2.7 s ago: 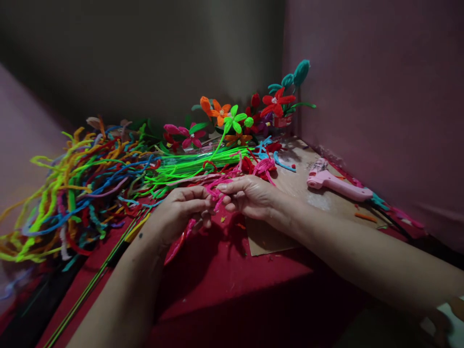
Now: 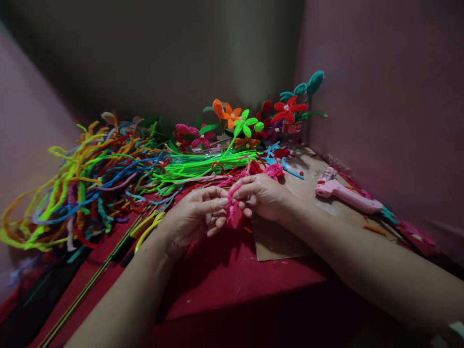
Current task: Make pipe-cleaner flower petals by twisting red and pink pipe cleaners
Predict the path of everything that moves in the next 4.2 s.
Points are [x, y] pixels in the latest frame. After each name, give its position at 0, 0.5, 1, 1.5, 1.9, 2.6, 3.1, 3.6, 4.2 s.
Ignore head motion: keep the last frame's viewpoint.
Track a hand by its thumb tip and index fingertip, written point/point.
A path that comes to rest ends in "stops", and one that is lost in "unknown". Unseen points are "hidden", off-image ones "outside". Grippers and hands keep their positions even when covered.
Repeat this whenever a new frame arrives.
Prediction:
pink pipe-cleaner petal bundle: [234, 205] [229, 195] [225, 204] [226, 205] [227, 198] [236, 203] [233, 192] [220, 179] [224, 181]
left hand: [229, 202]/[229, 199] [229, 199]/[224, 203] [229, 200]/[223, 210] [232, 203]/[222, 212] [231, 200]/[228, 209] [233, 197]/[233, 208] [228, 193]/[229, 201] [221, 189]/[219, 193] [230, 192]/[224, 199]
right hand: [234, 198]/[232, 193] [231, 189]/[233, 191] [232, 196]/[226, 201] [230, 198]/[228, 202] [231, 195]/[226, 194] [233, 195]/[229, 182] [232, 179]/[234, 176] [227, 187]/[232, 189] [235, 189]/[232, 191]

